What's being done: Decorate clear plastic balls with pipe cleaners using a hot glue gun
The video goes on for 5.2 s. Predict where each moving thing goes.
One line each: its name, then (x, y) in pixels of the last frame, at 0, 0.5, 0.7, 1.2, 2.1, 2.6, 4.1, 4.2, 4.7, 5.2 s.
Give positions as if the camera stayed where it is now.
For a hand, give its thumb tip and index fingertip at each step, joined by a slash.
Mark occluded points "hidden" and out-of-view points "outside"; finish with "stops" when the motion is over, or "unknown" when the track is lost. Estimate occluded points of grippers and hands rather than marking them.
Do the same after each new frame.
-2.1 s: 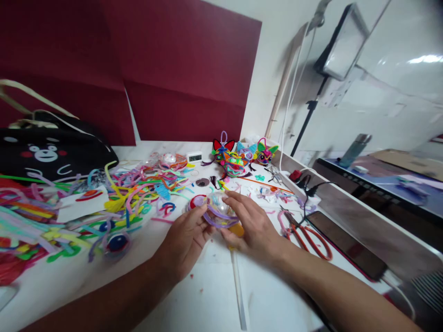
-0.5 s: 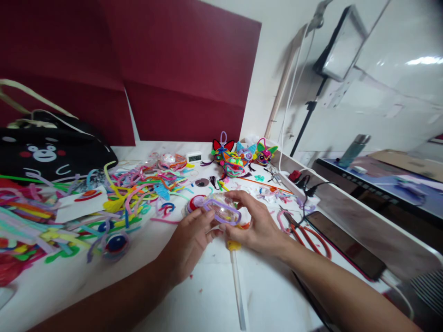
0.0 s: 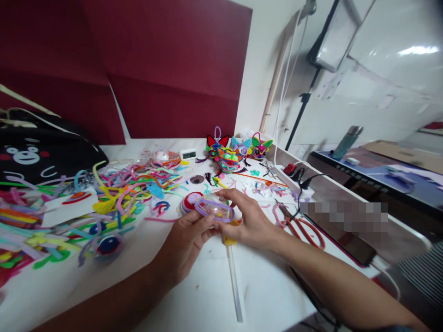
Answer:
left hand: (218, 214)/(219, 211) (210, 207)/(208, 205) (212, 208)/(209, 206) (211, 208)/(209, 205) (213, 210)/(211, 210) (212, 211)/(210, 211) (209, 209)/(207, 208) stops
right hand: (216, 223)/(215, 198) (220, 216)/(219, 193) (224, 211)/(220, 200) (225, 208)/(220, 204) (227, 208)/(220, 209) (227, 209)/(219, 210) (226, 213)/(217, 216) (226, 214)/(216, 216) (224, 217)/(214, 220) (223, 218)/(213, 222)

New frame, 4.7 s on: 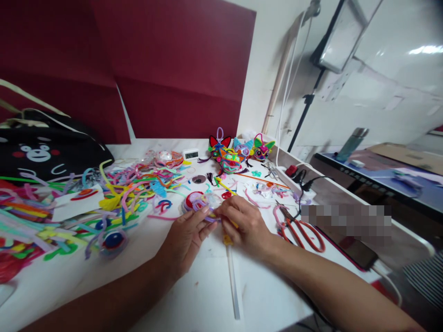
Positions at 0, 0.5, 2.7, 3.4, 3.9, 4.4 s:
clear plastic ball with purple pipe cleaner trim: (210, 206) (209, 206) (189, 192) (190, 194) (189, 190) (195, 192)
yellow hot glue gun: (228, 237) (228, 237) (228, 237) (228, 227) (233, 212) (242, 193)
left hand: (211, 208)/(209, 206) (211, 208)/(209, 206) (188, 186)/(185, 191) (193, 188)/(192, 190) (193, 188)/(191, 193) (203, 199)/(201, 199)
right hand: (223, 216)/(214, 219) (223, 218)/(213, 221) outside/(185, 329) (244, 238)/(233, 222) (252, 226)/(238, 209) (245, 218)/(231, 216)

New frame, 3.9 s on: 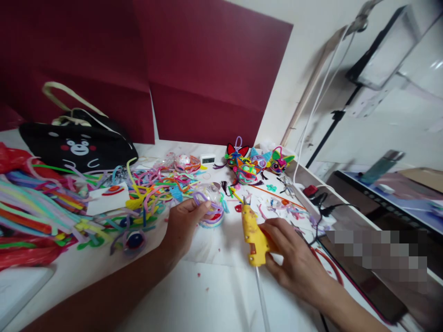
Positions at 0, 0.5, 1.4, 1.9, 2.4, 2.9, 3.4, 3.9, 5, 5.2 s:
clear plastic ball with purple pipe cleaner trim: (210, 204) (216, 207) (218, 215) (218, 215) (219, 215) (220, 217) (221, 213) (222, 212) (223, 208) (223, 208)
yellow hot glue gun: (255, 238) (271, 226) (266, 227) (268, 227) (269, 227) (269, 226) (272, 227) (272, 227) (280, 229) (282, 229)
left hand: (214, 203)/(211, 207) (223, 215)/(220, 215) (225, 225)/(221, 230) (226, 224)/(223, 230) (226, 226)/(224, 229) (229, 228)/(227, 231) (229, 224)/(226, 223) (230, 223)/(227, 223) (225, 209)/(222, 210) (224, 207)/(222, 208)
right hand: (269, 250)/(256, 230) (268, 247)/(250, 238) (266, 247)/(250, 249) (267, 245)/(255, 252) (269, 244)/(259, 256) (269, 243)/(252, 243) (270, 246)/(251, 239) (271, 246)/(257, 250) (281, 245)/(272, 261) (282, 248)/(275, 264)

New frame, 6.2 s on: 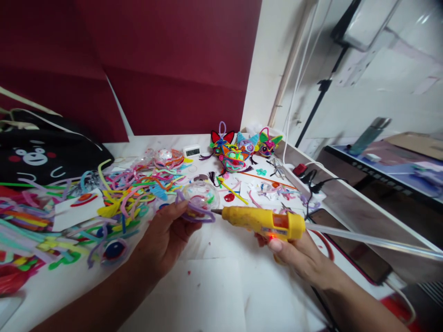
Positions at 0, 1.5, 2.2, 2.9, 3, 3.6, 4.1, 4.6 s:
clear plastic ball with purple pipe cleaner trim: (198, 202) (196, 201) (201, 204) (193, 199) (191, 198) (184, 197) (192, 202) (192, 203)
yellow hot glue gun: (265, 222) (267, 226) (267, 227) (267, 231) (270, 228) (229, 245) stops
left hand: (188, 203)/(186, 202) (182, 204)/(182, 198) (189, 207)/(187, 205) (178, 200)/(176, 197) (176, 197)/(173, 196) (173, 195)/(171, 196) (184, 201)/(186, 201) (186, 203)/(186, 205)
right hand: (267, 242)/(254, 244) (269, 247)/(261, 252) (267, 248)/(259, 254) (269, 252)/(262, 256) (269, 248)/(263, 252) (241, 255)/(233, 235) (209, 211)/(216, 203) (204, 217)/(217, 201)

